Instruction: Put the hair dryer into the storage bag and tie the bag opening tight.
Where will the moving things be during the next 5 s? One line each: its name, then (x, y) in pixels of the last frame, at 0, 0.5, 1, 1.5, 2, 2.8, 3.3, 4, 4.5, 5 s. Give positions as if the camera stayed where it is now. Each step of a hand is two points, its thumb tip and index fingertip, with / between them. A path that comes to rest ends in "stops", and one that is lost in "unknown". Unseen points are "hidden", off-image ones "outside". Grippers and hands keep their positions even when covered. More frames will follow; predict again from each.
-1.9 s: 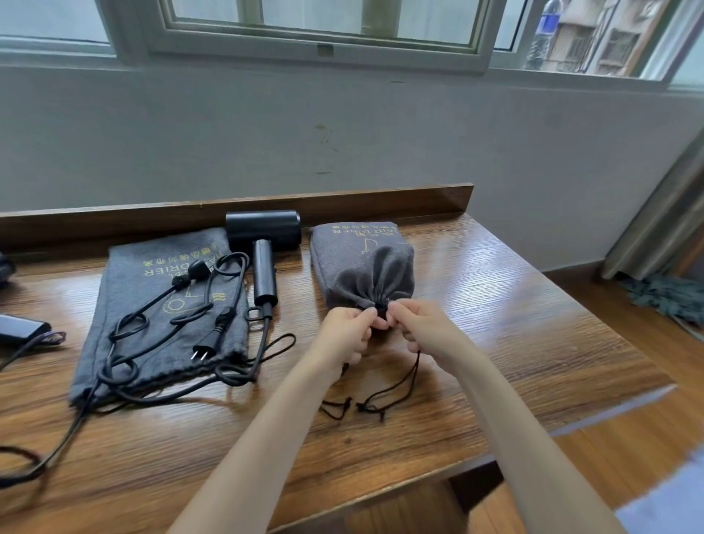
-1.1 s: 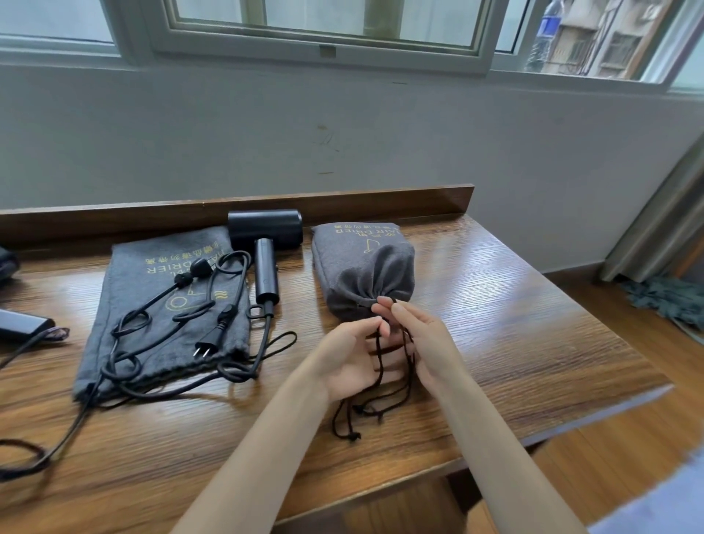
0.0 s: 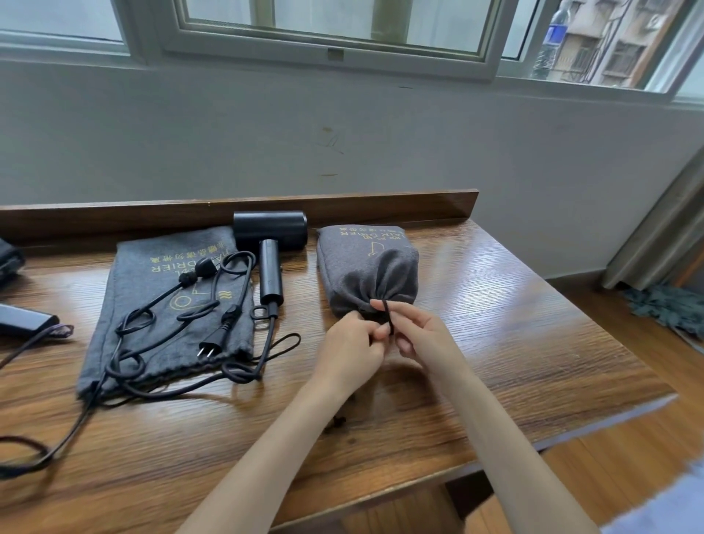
left hand: (383, 326)/(387, 334) (383, 335)/(365, 353) (367, 326)/(365, 344) (360, 330)/(349, 345) (345, 329)/(334, 340) (360, 330)/(376, 313) (391, 329)/(392, 330) (375, 325)/(381, 326) (377, 330)/(384, 331) (373, 328)/(379, 333)
right hand: (388, 314)/(370, 301) (381, 332)/(370, 332) (407, 303)/(406, 304) (413, 305)/(415, 306) (408, 336)/(404, 326) (392, 336)/(379, 342) (391, 344)/(383, 350) (405, 323)/(396, 320) (384, 336)/(377, 335) (378, 325)/(372, 332)

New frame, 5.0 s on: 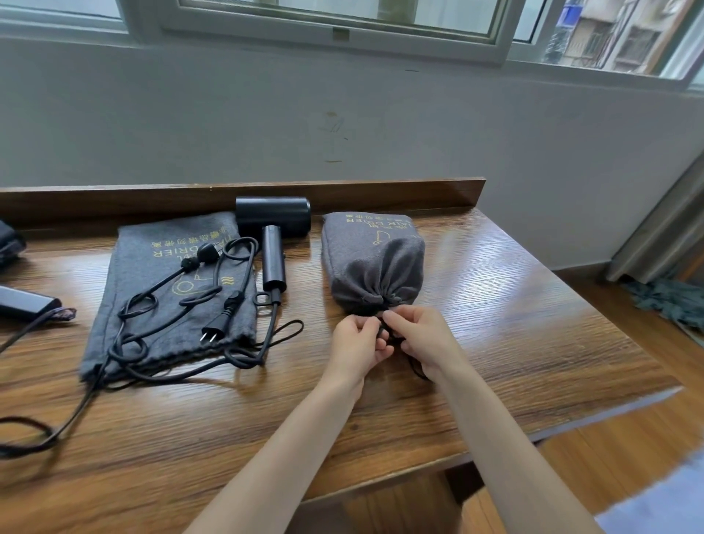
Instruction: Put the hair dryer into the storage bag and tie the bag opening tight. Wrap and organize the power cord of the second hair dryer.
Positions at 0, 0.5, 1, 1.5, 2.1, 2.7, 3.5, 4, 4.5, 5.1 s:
filled gray drawstring bag: (374, 259) (374, 259) (374, 259) (373, 258) (374, 258) (377, 260) (454, 223) (459, 219) (452, 221) (452, 221)
black hair dryer power cord: (201, 328) (201, 328) (201, 328) (201, 328) (201, 328) (201, 328) (201, 328) (201, 328) (201, 328) (198, 299)
left hand: (377, 316)/(383, 320) (380, 316)/(387, 317) (385, 317)/(389, 313) (374, 311)/(382, 310) (362, 309)/(371, 310) (350, 270)/(336, 270) (455, 245)/(444, 224) (437, 238)/(443, 234) (228, 293)/(239, 289) (160, 336)/(173, 321)
right hand: (382, 312)/(376, 320) (384, 319)/(387, 311) (395, 308)/(394, 307) (424, 298)/(428, 295) (433, 301)/(443, 292) (415, 274)/(422, 258) (490, 244)/(487, 236) (497, 239)/(503, 226) (264, 297)/(240, 291) (199, 331)/(202, 325)

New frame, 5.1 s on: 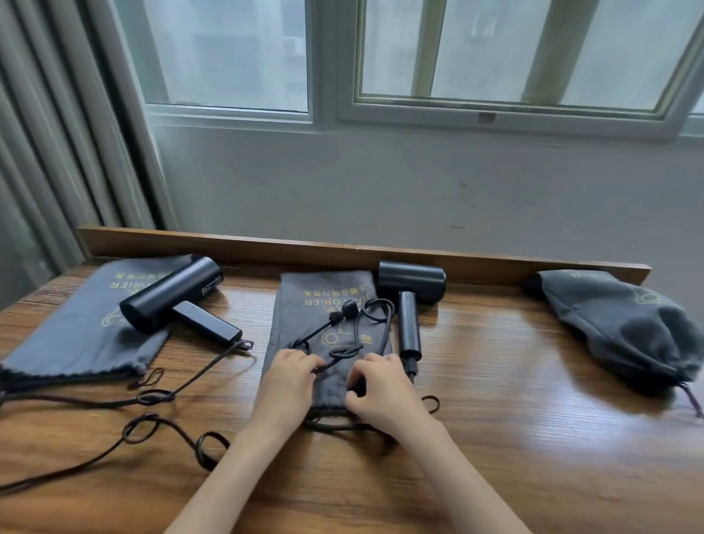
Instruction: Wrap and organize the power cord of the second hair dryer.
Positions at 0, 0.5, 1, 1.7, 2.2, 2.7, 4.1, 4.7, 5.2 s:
black hair dryer power cord: (343, 355) (333, 343) (392, 384) (417, 369) (422, 391) (406, 386) (404, 398) (393, 397) (422, 401)
left hand: (310, 382)/(321, 371) (292, 336)/(305, 331) (385, 407)/(377, 418) (397, 341)/(393, 330) (389, 341)/(380, 302) (388, 351)/(378, 306) (352, 308)/(404, 319) (373, 309)/(388, 310) (390, 335)/(380, 318)
right hand: (346, 388)/(346, 381) (472, 314)/(461, 303) (484, 316)/(496, 303) (496, 330)/(506, 306) (509, 337)/(500, 299) (497, 338)/(499, 317) (409, 356)/(387, 328) (394, 373)/(412, 309) (421, 347)/(445, 359)

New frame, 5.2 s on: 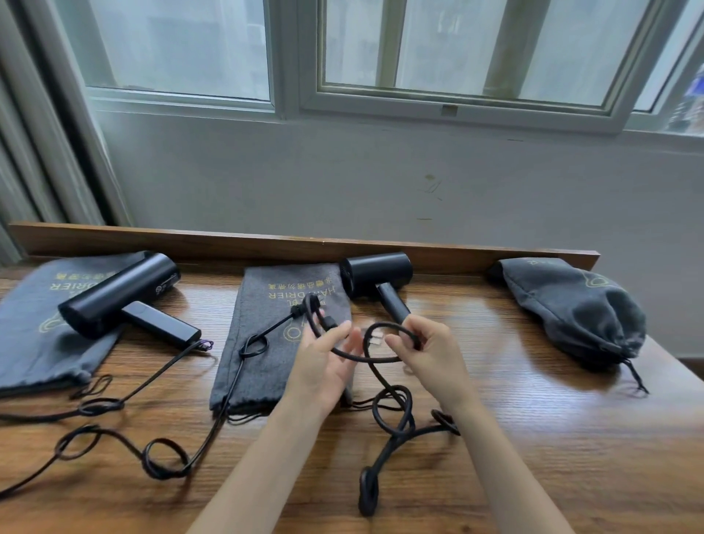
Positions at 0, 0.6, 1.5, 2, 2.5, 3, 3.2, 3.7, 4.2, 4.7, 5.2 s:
black hair dryer power cord: (387, 391) (394, 382) (364, 358) (354, 357) (369, 352) (379, 358) (378, 353) (393, 372) (398, 384) (382, 358) (393, 381)
left hand: (354, 326)/(344, 310) (401, 350)/(337, 311) (320, 353)/(334, 351) (355, 368)/(344, 341) (369, 366)/(368, 339) (367, 361)/(373, 335) (366, 355)/(371, 325) (393, 353)/(407, 324) (399, 349)/(397, 344) (303, 321)/(315, 313) (385, 313)/(388, 323)
right hand: (385, 337)/(409, 348) (432, 308)/(430, 328) (441, 339)/(436, 320) (442, 286)/(426, 296) (493, 333)/(488, 316) (426, 324)/(417, 332) (429, 324)/(422, 343) (395, 344)/(394, 358) (392, 332)/(395, 360) (422, 318)/(417, 336) (417, 320)/(411, 338)

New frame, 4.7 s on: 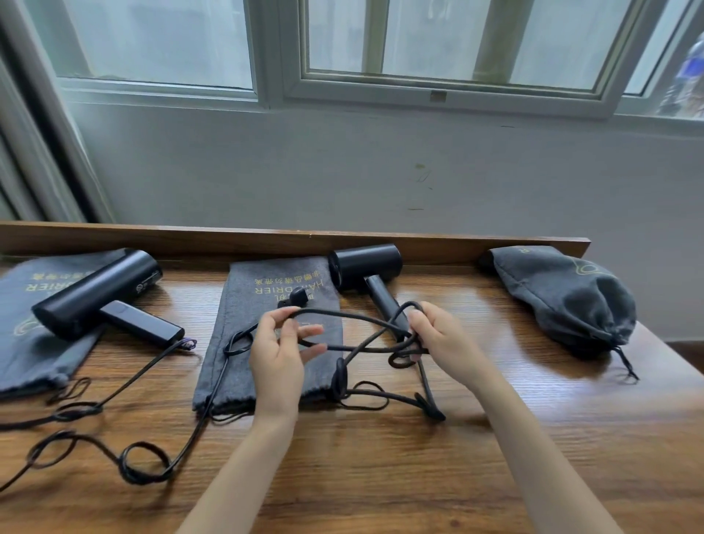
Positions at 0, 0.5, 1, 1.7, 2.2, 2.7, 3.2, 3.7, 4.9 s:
black hair dryer power cord: (368, 352) (380, 376) (373, 373) (377, 403) (381, 372) (378, 361) (382, 366) (376, 376) (365, 353)
left hand: (287, 317)/(298, 308) (369, 307)/(374, 317) (299, 321)/(309, 296) (291, 269)/(297, 259) (405, 389)/(392, 336) (342, 352)/(336, 335) (344, 342)/(360, 331) (351, 334)/(365, 330) (341, 302)/(362, 310)
right hand: (410, 310)/(405, 329) (404, 312)/(398, 332) (389, 317)/(388, 330) (397, 334)/(383, 347) (422, 292)/(392, 292) (445, 286)/(426, 288) (403, 350)/(389, 344) (364, 338)/(370, 339) (401, 326)/(401, 334)

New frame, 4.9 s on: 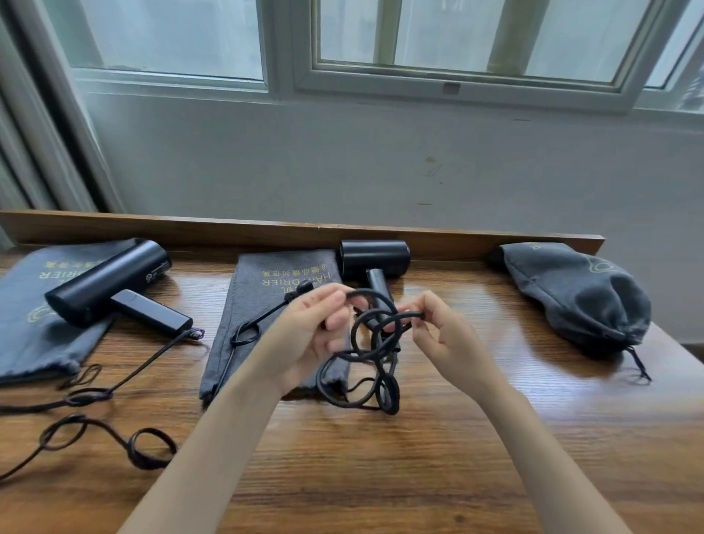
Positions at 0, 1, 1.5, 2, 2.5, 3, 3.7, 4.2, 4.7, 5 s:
black hair dryer power cord: (372, 347) (374, 330) (348, 322) (346, 301) (358, 336) (366, 379) (368, 362) (381, 364) (363, 376) (366, 382)
left hand: (349, 295)/(370, 303) (357, 300)/(378, 305) (316, 293)/(344, 291) (292, 303)/(294, 325) (324, 304)/(346, 301) (389, 330)/(388, 343) (307, 304)/(312, 311) (389, 298)/(371, 312) (371, 314)/(382, 284) (398, 313)/(398, 323)
right hand: (409, 321)/(408, 328) (396, 321)/(381, 322) (330, 344)/(313, 331) (419, 218)/(418, 215) (423, 298)/(401, 299) (386, 334)/(394, 335) (425, 334)/(434, 347) (435, 340)/(439, 347) (413, 333)/(414, 343) (413, 337)/(409, 335)

